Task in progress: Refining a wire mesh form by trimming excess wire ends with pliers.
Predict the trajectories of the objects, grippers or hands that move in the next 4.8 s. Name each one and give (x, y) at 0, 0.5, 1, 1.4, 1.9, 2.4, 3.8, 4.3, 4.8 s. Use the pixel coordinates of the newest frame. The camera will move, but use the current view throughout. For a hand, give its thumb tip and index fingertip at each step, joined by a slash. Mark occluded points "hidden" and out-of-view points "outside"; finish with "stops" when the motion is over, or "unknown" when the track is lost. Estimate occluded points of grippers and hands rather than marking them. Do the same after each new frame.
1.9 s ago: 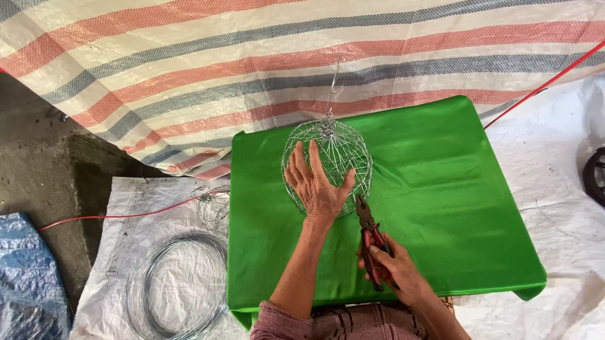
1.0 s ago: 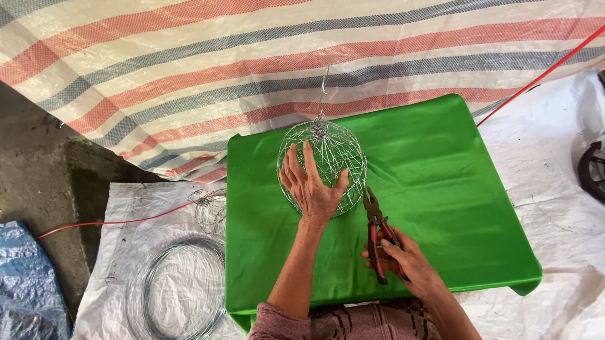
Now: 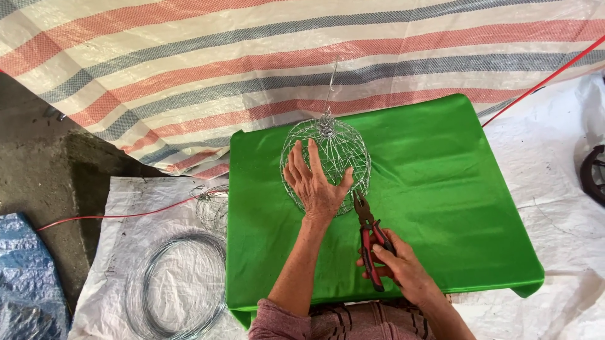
red and black pliers: (370, 232) (371, 227) (378, 226) (387, 225) (378, 214) (378, 211) (370, 209) (368, 213) (368, 223)
left hand: (350, 165)/(312, 142) (350, 165)/(312, 141) (351, 165)/(313, 142) (353, 166)/(313, 142) (352, 166)/(312, 142) (351, 166)/(314, 141) (350, 166)/(313, 142) (341, 167)/(314, 143) (338, 168)/(314, 143)
right hand: (374, 248)/(367, 236) (374, 243)/(367, 230) (382, 240)/(377, 229) (393, 242)/(385, 231) (387, 227)/(376, 219) (380, 232)/(376, 217) (365, 230)/(369, 210) (372, 228)/(366, 216) (371, 240)/(363, 228)

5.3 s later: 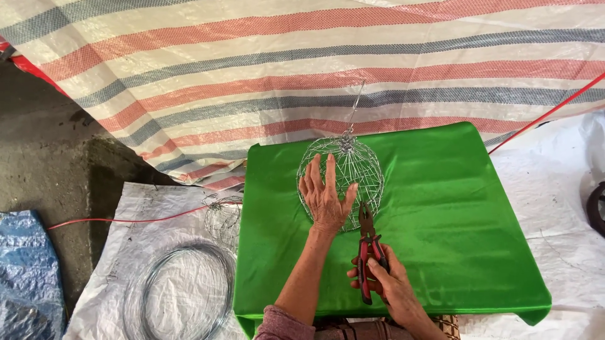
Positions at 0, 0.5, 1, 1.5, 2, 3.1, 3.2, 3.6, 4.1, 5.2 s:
red and black pliers: (369, 245) (373, 244) (374, 244) (377, 237) (375, 234) (372, 247) (372, 247) (380, 247) (404, 212) (394, 140)
left hand: (355, 182)/(331, 156) (355, 181)/(331, 157) (345, 180)/(331, 157) (346, 181)/(330, 159) (345, 180)/(329, 159) (346, 179)/(330, 158) (346, 179)/(329, 158) (337, 177)/(329, 158) (362, 167)/(335, 147) (307, 172)/(311, 172)
right hand: (370, 261)/(364, 249) (370, 260)/(369, 248) (376, 262)/(369, 250) (383, 255)/(373, 240) (378, 251)/(371, 238) (370, 265)/(367, 252) (370, 265)/(367, 251) (386, 267)/(375, 254) (403, 232)/(397, 222) (385, 155)/(389, 152)

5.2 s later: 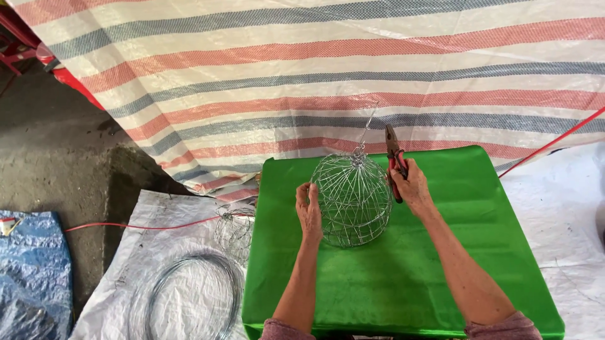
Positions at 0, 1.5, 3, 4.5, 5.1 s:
silver wire mesh cage with hook: (352, 198) (345, 208) (343, 206) stops
red and black pliers: (396, 159) (406, 217) (373, 244) (380, 255) (364, 246)
left hand: (312, 184)/(315, 185) (321, 176)/(317, 162) (351, 217)/(326, 178) (339, 207)/(327, 178) (337, 207)/(326, 178)
right hand: (387, 172)/(390, 169) (401, 234)/(403, 231) (384, 257)/(372, 251) (392, 267)/(376, 258) (370, 262)/(362, 256)

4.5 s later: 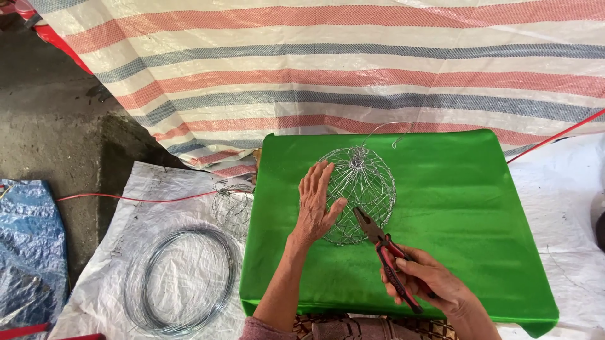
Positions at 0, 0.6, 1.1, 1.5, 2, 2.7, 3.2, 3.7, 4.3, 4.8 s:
red and black pliers: (385, 248) (369, 239) (365, 238) (369, 237) (376, 234) (369, 231) (375, 226) (376, 226) (373, 260) (370, 247)
left hand: (345, 198)/(333, 165) (344, 198)/(333, 165) (340, 194)/(332, 167) (342, 195)/(332, 166) (342, 195)/(332, 166) (343, 195)/(333, 166) (342, 195)/(333, 166) (342, 195)/(333, 166) (330, 215)/(316, 198) (338, 225)/(327, 219)
right hand: (398, 261)/(380, 251) (376, 256)/(366, 248) (371, 255)/(361, 248) (375, 252)/(364, 246) (386, 247)/(371, 235) (374, 249)/(364, 242) (381, 242)/(369, 234) (387, 243)/(371, 229) (385, 278)/(370, 264) (380, 263)/(367, 252)

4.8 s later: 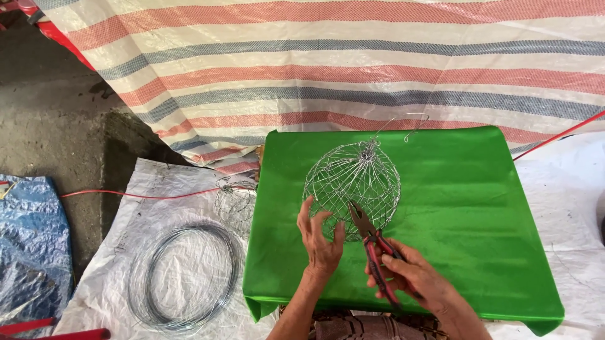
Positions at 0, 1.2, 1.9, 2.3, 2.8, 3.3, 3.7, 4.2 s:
red and black pliers: (373, 244) (366, 242) (372, 236) (377, 236) (370, 250) (400, 251) (394, 253) (385, 247)
left hand: (341, 222)/(331, 215) (333, 204)/(328, 199) (331, 205)/(328, 200) (332, 204)/(328, 200) (333, 203)/(328, 197) (359, 182)/(332, 158) (374, 176)/(346, 149) (371, 176)/(345, 150)
right hand: (383, 259)/(370, 248) (376, 257)/(364, 248) (387, 240)/(371, 244) (390, 240)/(379, 245) (379, 266)/(365, 255) (408, 270)/(394, 254) (402, 273)/(388, 261) (394, 264)/(381, 254)

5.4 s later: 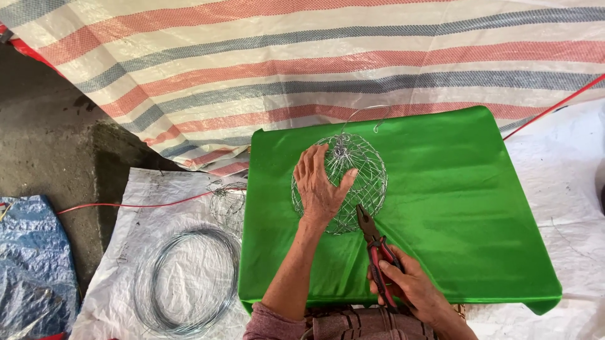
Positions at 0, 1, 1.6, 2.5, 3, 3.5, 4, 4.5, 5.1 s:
red and black pliers: (376, 246) (389, 238) (390, 236) (394, 219) (395, 220) (429, 210) stops
left hand: (357, 171)/(327, 146) (353, 170)/(327, 147) (352, 171)/(326, 148) (352, 172)/(326, 148) (353, 174)/(325, 151) (346, 178)/(325, 156) (347, 173)/(333, 169) (310, 154)/(304, 160) (331, 136)/(335, 158)
right hand: (381, 264)/(374, 256) (392, 253)/(384, 246) (395, 252)/(387, 244) (397, 233)/(393, 231) (400, 236)/(394, 229) (433, 226)/(424, 211) (436, 222)/(425, 209) stops

